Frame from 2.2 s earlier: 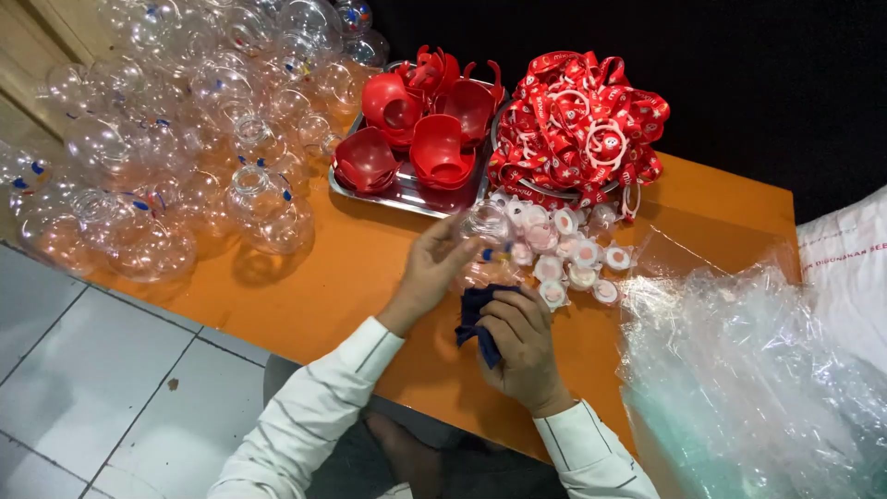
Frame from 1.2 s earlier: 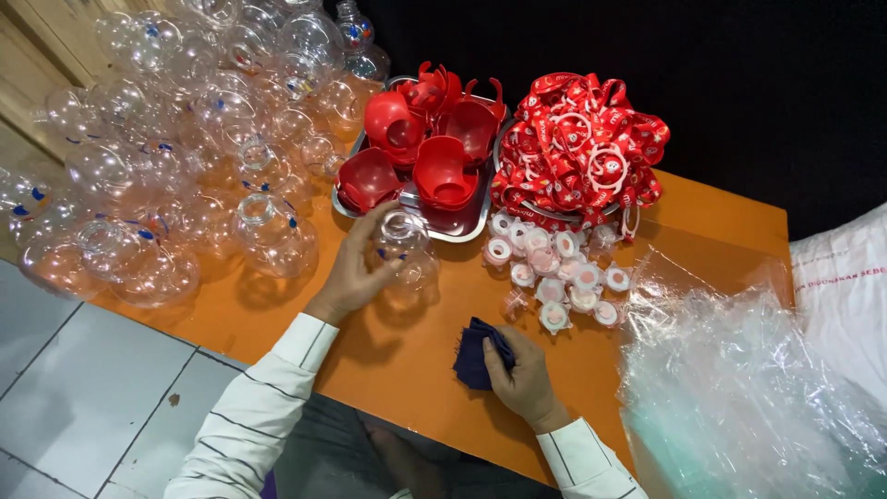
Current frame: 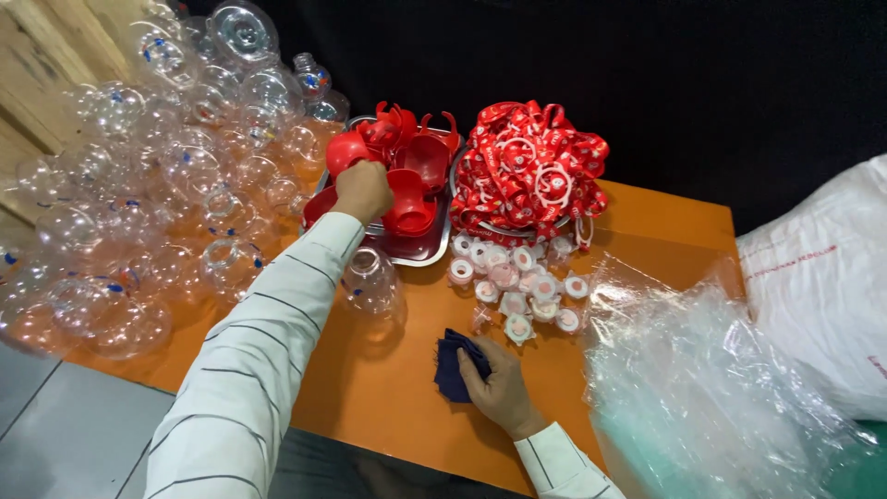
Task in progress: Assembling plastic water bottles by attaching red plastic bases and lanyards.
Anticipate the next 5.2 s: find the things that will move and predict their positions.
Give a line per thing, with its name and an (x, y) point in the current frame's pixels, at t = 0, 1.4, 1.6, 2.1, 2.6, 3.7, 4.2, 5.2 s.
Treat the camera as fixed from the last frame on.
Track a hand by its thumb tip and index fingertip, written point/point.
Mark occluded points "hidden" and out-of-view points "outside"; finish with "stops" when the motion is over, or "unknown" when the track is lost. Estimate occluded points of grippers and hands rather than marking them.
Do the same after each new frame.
dark blue cloth: (456, 365) (495, 354) (497, 353) (459, 388) (453, 382) (470, 353) (454, 353) (449, 373)
red plastic base: (349, 152) (451, 382) (457, 378) (460, 361) (462, 357) (453, 380) (446, 377) (462, 350)
left hand: (379, 189)/(378, 182) (410, 378)/(461, 388) (442, 369)/(465, 384) (439, 350)/(449, 369) (443, 339)/(456, 362) (449, 359)/(465, 376) (437, 353)/(454, 372) (431, 342)/(444, 352)
right hand: (459, 354)/(457, 347) (506, 348)/(497, 324) (511, 348)/(505, 324) (426, 402)/(433, 361) (431, 402)/(432, 361) (469, 374)/(470, 335) (456, 373)/(458, 334) (439, 405)/(438, 360)

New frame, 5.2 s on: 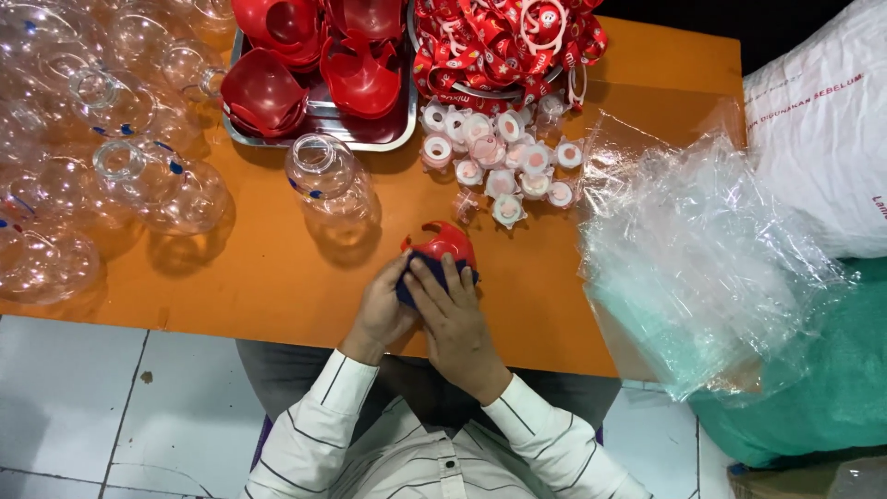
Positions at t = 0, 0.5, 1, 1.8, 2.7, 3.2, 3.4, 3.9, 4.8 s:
dark blue cloth: (432, 277) (453, 269) (468, 264) (476, 262) (435, 274) (410, 279) (426, 278) (413, 276) (438, 285)
red plastic base: (445, 251) (429, 273) (444, 295) (460, 307) (421, 277) (424, 272) (418, 281) (420, 283) (425, 289)
left hand: (408, 246)/(424, 256) (403, 241)/(428, 252) (419, 249)/(443, 280) (461, 294)/(447, 301) (408, 271)/(445, 247) (382, 266)/(439, 240) (388, 262)/(443, 239) (397, 269)/(444, 250) (396, 261)/(432, 255)
right hand: (426, 311)/(419, 266) (440, 300)/(447, 250) (472, 287)/(464, 251) (497, 265)/(472, 251) (415, 333)/(415, 289) (415, 341)/(401, 290) (400, 348)/(406, 299) (429, 311)/(415, 270) (426, 314)/(440, 266)

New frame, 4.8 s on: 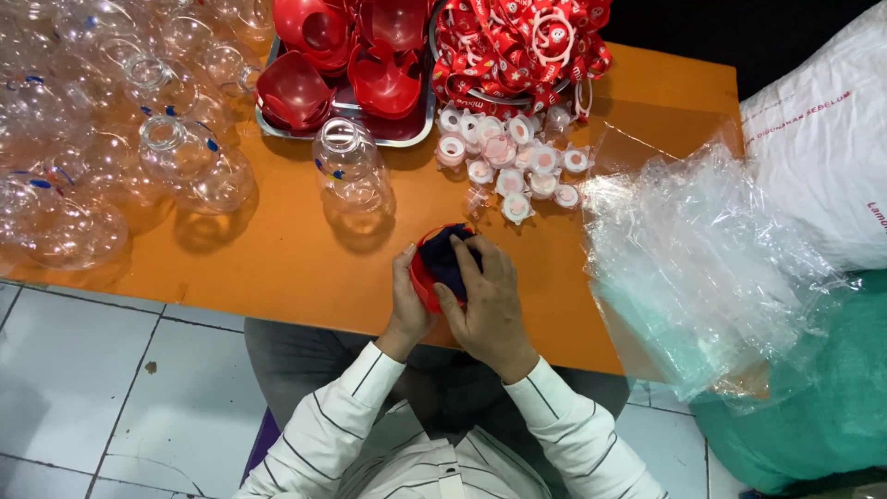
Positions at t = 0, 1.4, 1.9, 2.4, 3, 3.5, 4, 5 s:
dark blue cloth: (448, 258) (446, 257) (419, 282) (424, 275) (422, 276) (423, 260) (423, 268) (420, 275)
right hand: (436, 283)/(450, 242) (415, 313)/(447, 254) (410, 325)/(427, 266) (401, 328)/(417, 283) (410, 307)/(421, 285) (421, 286)/(404, 248) (408, 311)/(416, 279) (425, 320)/(415, 271)

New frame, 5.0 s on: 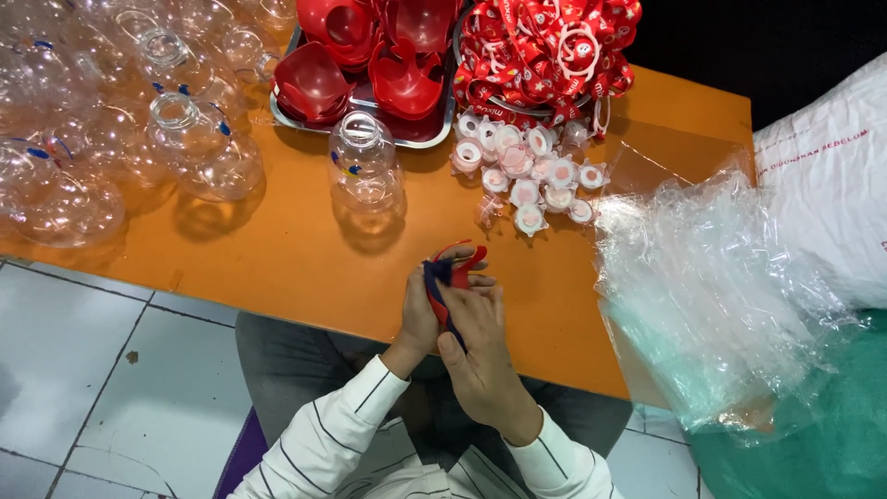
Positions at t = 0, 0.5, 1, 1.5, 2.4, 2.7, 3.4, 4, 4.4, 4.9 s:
dark blue cloth: (439, 284) (465, 275) (458, 278) (469, 272) (522, 303) (507, 273) (515, 266) (522, 284) (531, 285) (461, 316)
red plastic base: (452, 277) (455, 293) (462, 288) (452, 299) (486, 280) (469, 277) (480, 307) (491, 306) (495, 299) (464, 289)
left hand: (427, 262)/(471, 252) (441, 261)/(479, 248) (445, 268)/(485, 256) (433, 261)/(472, 247) (448, 262)/(462, 242) (466, 271)/(485, 270) (496, 344)/(486, 343) (489, 335)/(505, 330) (460, 294)/(463, 261) (444, 297)/(479, 269)
right hand: (444, 333)/(432, 280) (431, 344)/(452, 293) (445, 323)/(434, 277) (434, 334)/(464, 278) (517, 302)/(512, 274) (495, 301)/(499, 269) (480, 312)/(473, 273) (513, 304)/(522, 266) (535, 291)/(542, 269) (468, 312)/(456, 285)

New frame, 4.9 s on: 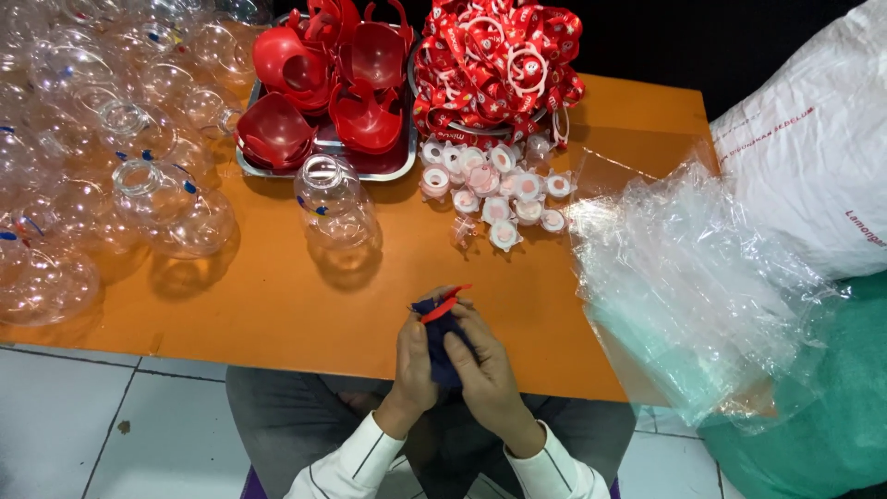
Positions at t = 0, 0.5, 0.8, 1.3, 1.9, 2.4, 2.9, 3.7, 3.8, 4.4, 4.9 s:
dark blue cloth: (441, 341) (456, 311) (447, 304) (444, 300) (465, 270) (428, 316) (436, 328) (477, 315) (451, 333) (447, 315) (449, 307)
red plastic base: (439, 313) (441, 328) (433, 324) (435, 304) (442, 319) (438, 305) (442, 303) (445, 295) (460, 290) (425, 312) (442, 358)
left hand: (419, 324)/(454, 292) (403, 303)/(450, 292) (397, 295)/(448, 283) (405, 294)/(449, 284) (405, 279)/(449, 285) (409, 281)/(451, 286) (416, 284)/(458, 285) (417, 291)/(424, 301) (425, 300)/(443, 291) (411, 318)/(439, 298) (450, 365)/(447, 379)
right hand: (447, 336)/(434, 310) (458, 332)/(460, 318) (455, 328)/(449, 306) (428, 307)/(426, 301) (466, 286)/(465, 279) (427, 331)/(412, 316) (413, 382)/(420, 336) (481, 345)/(463, 305) (448, 360)/(429, 325) (446, 346)/(442, 300) (448, 332)/(425, 304)

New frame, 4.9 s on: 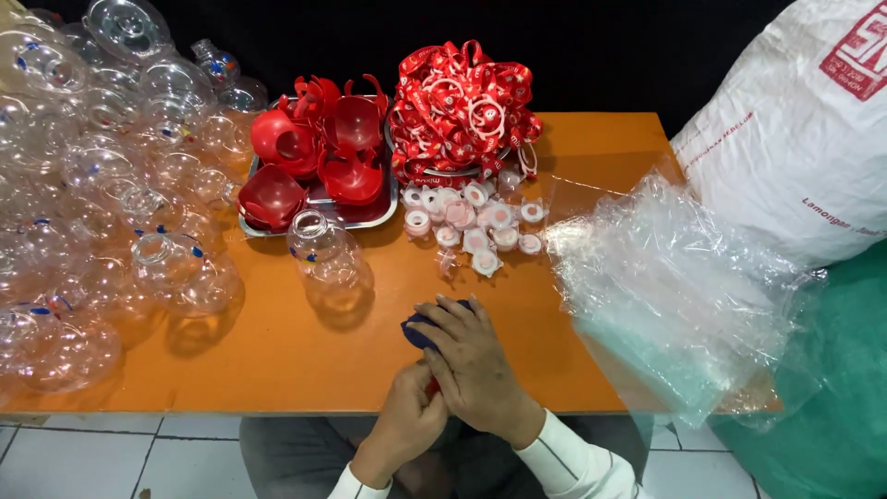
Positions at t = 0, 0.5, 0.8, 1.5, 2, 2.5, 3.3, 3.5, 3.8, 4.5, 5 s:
dark blue cloth: (428, 326) (473, 328) (472, 346) (446, 364) (448, 368) (450, 351) (439, 367) (435, 378) (448, 354) (438, 371) (450, 380)
red plastic base: (434, 380) (447, 365) (443, 344) (446, 372) (447, 353) (446, 372) (454, 352) (451, 354) (447, 355) (456, 351) (455, 347)
left hand: (443, 386)/(440, 399) (437, 382)/(457, 363) (407, 339)/(416, 326) (407, 346)/(453, 331) (418, 341)/(455, 339) (415, 338)/(453, 332) (424, 335)/(464, 331) (425, 337)/(464, 333) (420, 331)/(455, 328) (423, 328)/(464, 322) (422, 334)/(467, 322)
right hand: (428, 348)/(407, 326) (481, 356)/(474, 316) (466, 356)/(449, 359) (455, 383)/(440, 365) (449, 354)/(453, 344) (464, 381)/(454, 353) (441, 381)/(429, 376) (439, 387)/(430, 389) (427, 394)/(431, 367) (424, 407)/(432, 351) (441, 395)/(436, 376)

